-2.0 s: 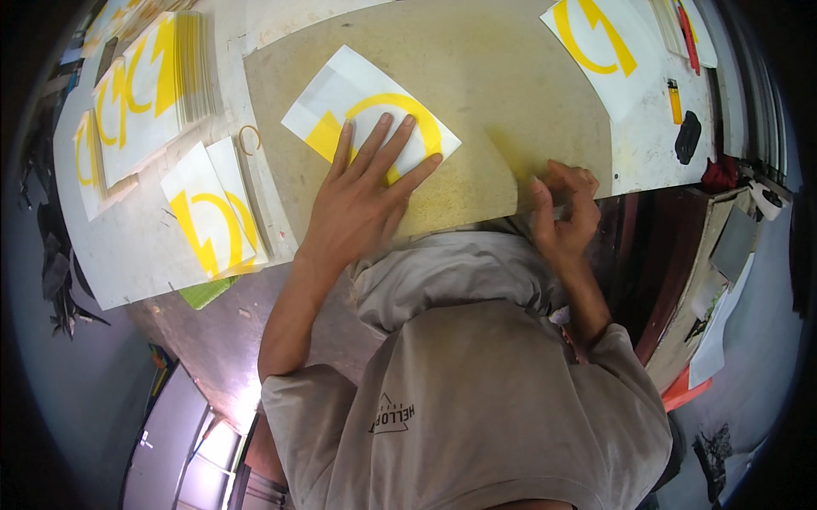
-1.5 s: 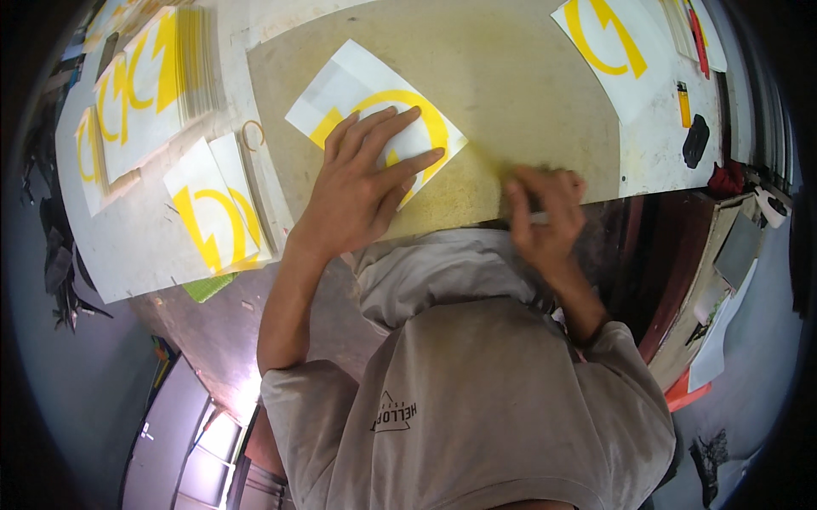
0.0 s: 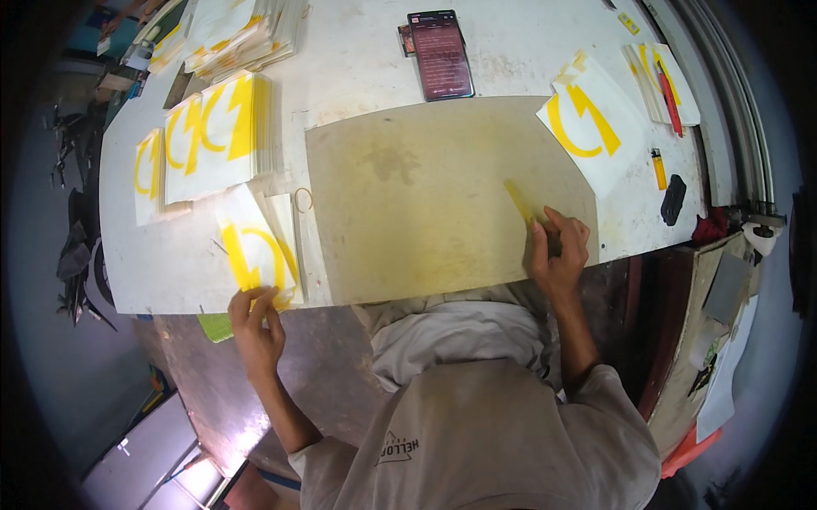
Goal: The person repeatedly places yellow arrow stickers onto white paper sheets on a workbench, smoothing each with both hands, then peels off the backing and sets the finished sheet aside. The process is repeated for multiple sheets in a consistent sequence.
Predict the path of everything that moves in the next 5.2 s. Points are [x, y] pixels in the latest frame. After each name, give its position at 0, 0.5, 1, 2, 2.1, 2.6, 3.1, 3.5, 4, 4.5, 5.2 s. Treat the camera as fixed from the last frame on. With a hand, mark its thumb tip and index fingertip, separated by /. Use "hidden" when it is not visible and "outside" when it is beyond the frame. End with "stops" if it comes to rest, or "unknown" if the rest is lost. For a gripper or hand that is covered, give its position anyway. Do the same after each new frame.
white paper sheet with yellow lightning logo: [591, 127] [591, 127] [591, 127] [581, 120] [581, 120] [485, 194] [469, 216] [464, 213] [465, 221] [460, 211] [454, 173]
translucent yellow plastic scraper strip: [521, 204] [531, 201] [539, 204] [600, 218] stops
left hand: [269, 306]/[271, 292] [341, 348]/[335, 336] [429, 426]/[437, 421] [435, 380]/[445, 360] [438, 374]/[448, 350] [377, 287]/[407, 262] [393, 217]/[412, 205] [392, 207]/[405, 203] [376, 209]/[361, 191] [389, 190]/[411, 186] [449, 243]/[462, 218]
right hand: [537, 225]/[545, 211] [545, 220]/[553, 205] [554, 225]/[562, 213] [574, 164]/[580, 151] [574, 161]/[578, 151] [513, 257]/[511, 249] [522, 214]/[524, 206] [538, 203]/[533, 193] [517, 191]/[495, 194] [522, 199]/[499, 184] [499, 197]/[506, 174]

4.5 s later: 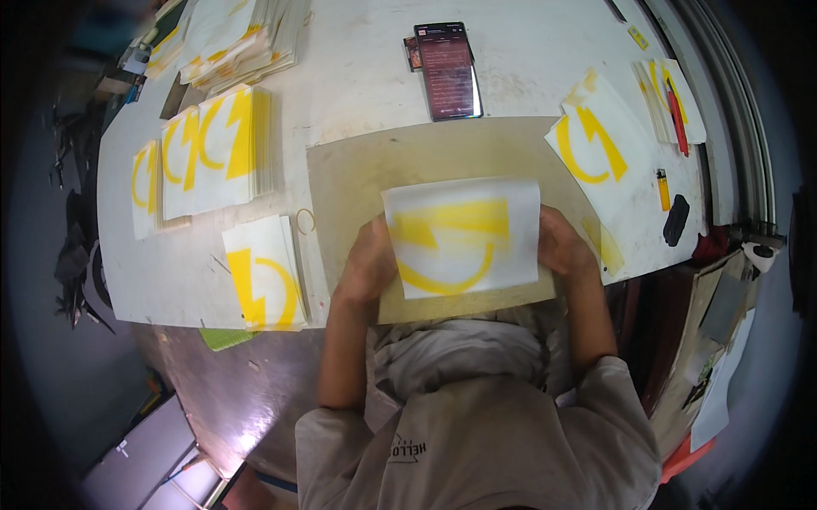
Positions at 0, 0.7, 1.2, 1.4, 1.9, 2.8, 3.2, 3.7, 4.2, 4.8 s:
white paper sheet with yellow lightning logo: [465, 238] [461, 195] [464, 207] [464, 206] [465, 207] [457, 216] [456, 214] [464, 213] stops
left hand: [393, 216]/[415, 209] [452, 266]/[467, 243] [454, 298]/[452, 264] [447, 301]/[439, 260] [436, 297]/[434, 258] [448, 300]/[442, 270] [446, 296]/[441, 270] [434, 282]/[410, 181] [431, 284]/[399, 171] [444, 271]/[424, 193]
right hand: [528, 226]/[505, 209] [504, 222]/[512, 197] [489, 286]/[493, 257] [474, 292]/[470, 259] [459, 293]/[449, 261] [424, 228]/[413, 183] [419, 219]/[408, 174] [417, 220]/[411, 167] [467, 245]/[487, 184] [486, 260]/[483, 221]

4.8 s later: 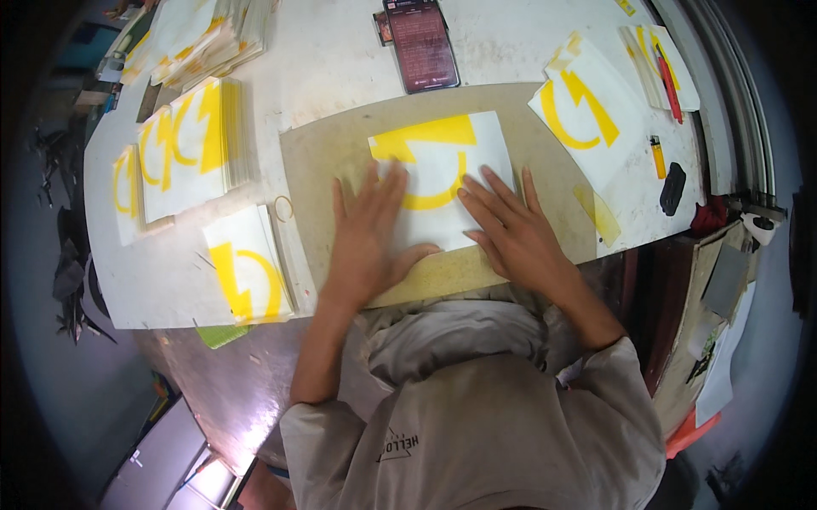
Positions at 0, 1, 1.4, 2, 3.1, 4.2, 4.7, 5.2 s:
white paper sheet with yellow lightning logo: [443, 181] [452, 203] [449, 204] [445, 196] [446, 202] [433, 198] [439, 197] [445, 195]
left hand: [430, 250]/[402, 170] [418, 233]/[424, 222] [420, 236]/[424, 227] [405, 242]/[419, 222] [434, 260]/[435, 239] [458, 262]/[444, 229] [442, 224]/[418, 171] [444, 231]/[407, 185]
right hand: [474, 237]/[468, 196] [407, 31]/[420, 2] [496, 131]/[506, 101] [489, 237]/[478, 216] [477, 262]/[475, 233] [455, 193]/[451, 169] [445, 210]/[455, 167] [596, 230]/[615, 226]

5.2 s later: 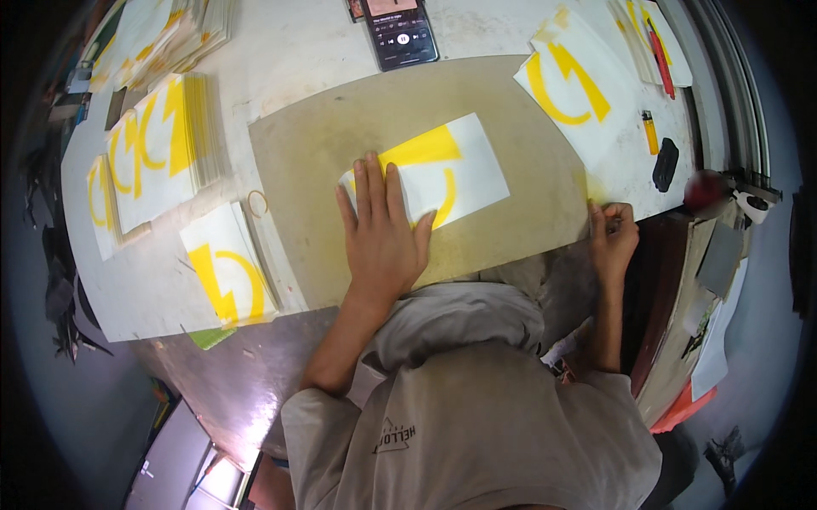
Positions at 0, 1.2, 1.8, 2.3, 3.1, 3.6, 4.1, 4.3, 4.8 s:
white paper sheet with yellow lightning logo: [428, 177] hidden [433, 191] [436, 191] [433, 204] [340, 202] [223, 262] stops
translucent yellow plastic scraper strip: [592, 190] [500, 146] [451, 172] [423, 263] [458, 241] [550, 178] [548, 182] [547, 184] [544, 188]
right hand: [587, 207]/[606, 203] [502, 166]/[512, 161] [484, 200]/[491, 191] [462, 281]/[453, 264] [505, 250]/[500, 229] [564, 201]/[580, 178] [454, 131]/[458, 91] [419, 95]/[422, 58] [555, 125]/[575, 92]

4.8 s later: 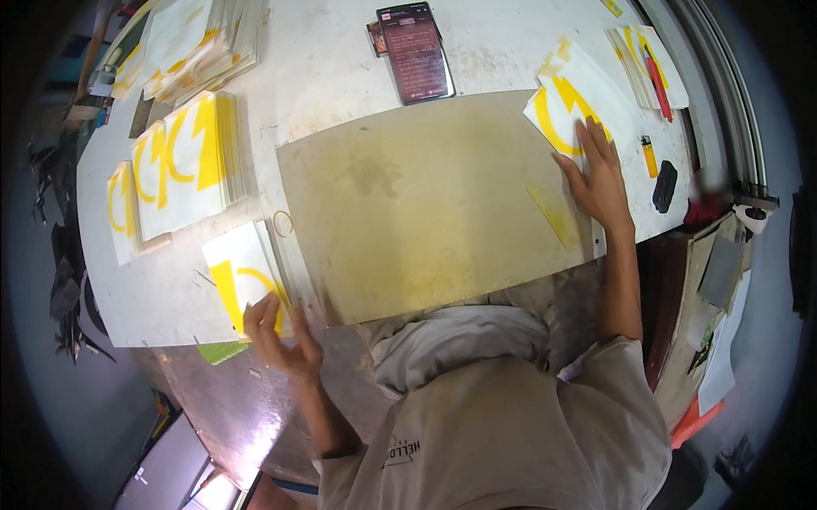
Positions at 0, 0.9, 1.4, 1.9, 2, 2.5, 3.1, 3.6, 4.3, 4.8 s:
white paper sheet with yellow lightning logo: [581, 117] [425, 230] [438, 244] [438, 237] [439, 233] [422, 190] [417, 197] [429, 201] [426, 195] [423, 191]
left hand: [290, 309]/[274, 296] [346, 249]/[362, 229] [366, 238]/[347, 227] [364, 222]/[392, 217] [353, 220]/[378, 202] [392, 240]/[348, 213] [416, 274]/[421, 241] [451, 284]/[431, 247] [416, 253]/[372, 162] [418, 249]/[386, 172]
right hand: [560, 153]/[577, 120] [493, 216]/[495, 214] [492, 219]/[480, 206] [496, 197]/[471, 192] [506, 214]/[480, 188] [474, 211]/[478, 186] [463, 265]/[464, 239] [485, 278]/[486, 258] [394, 218]/[378, 148] [469, 224]/[466, 174]

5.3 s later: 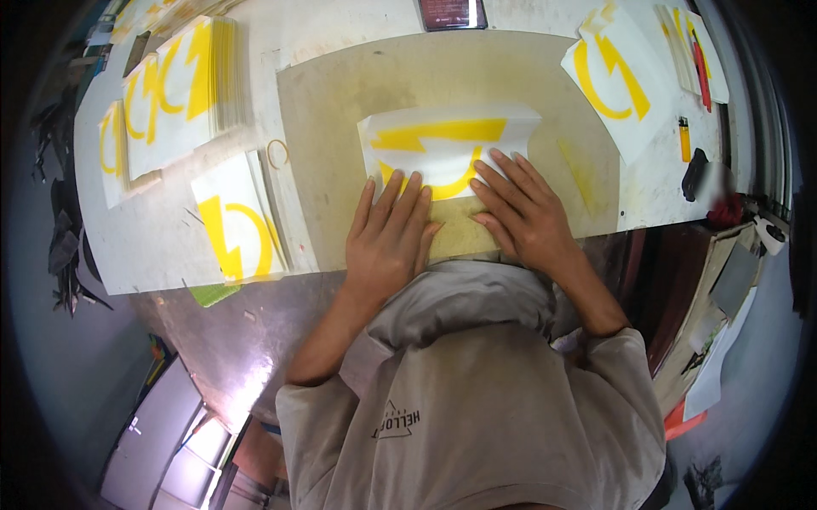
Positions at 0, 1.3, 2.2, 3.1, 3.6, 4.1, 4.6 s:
white paper sheet with yellow lightning logo: [447, 153] [447, 155] [443, 151] [444, 151] [466, 165] [457, 170] [444, 173]
translucent yellow plastic scraper strip: [578, 172] [578, 172] hidden [491, 126] [413, 207] [433, 228] [449, 247]
left hand: [426, 222]/[426, 192] [475, 245]/[454, 192] [450, 187]/[404, 117] [456, 192]/[404, 128] [433, 127]/[462, 111] [438, 188]/[448, 140] [446, 224]/[442, 162]
right hand: [480, 216]/[476, 183] [498, 202]/[499, 170] [521, 161]/[547, 123] [507, 145]/[514, 132] [427, 223]/[427, 214] [475, 288]/[472, 276] [495, 255]/[476, 236]

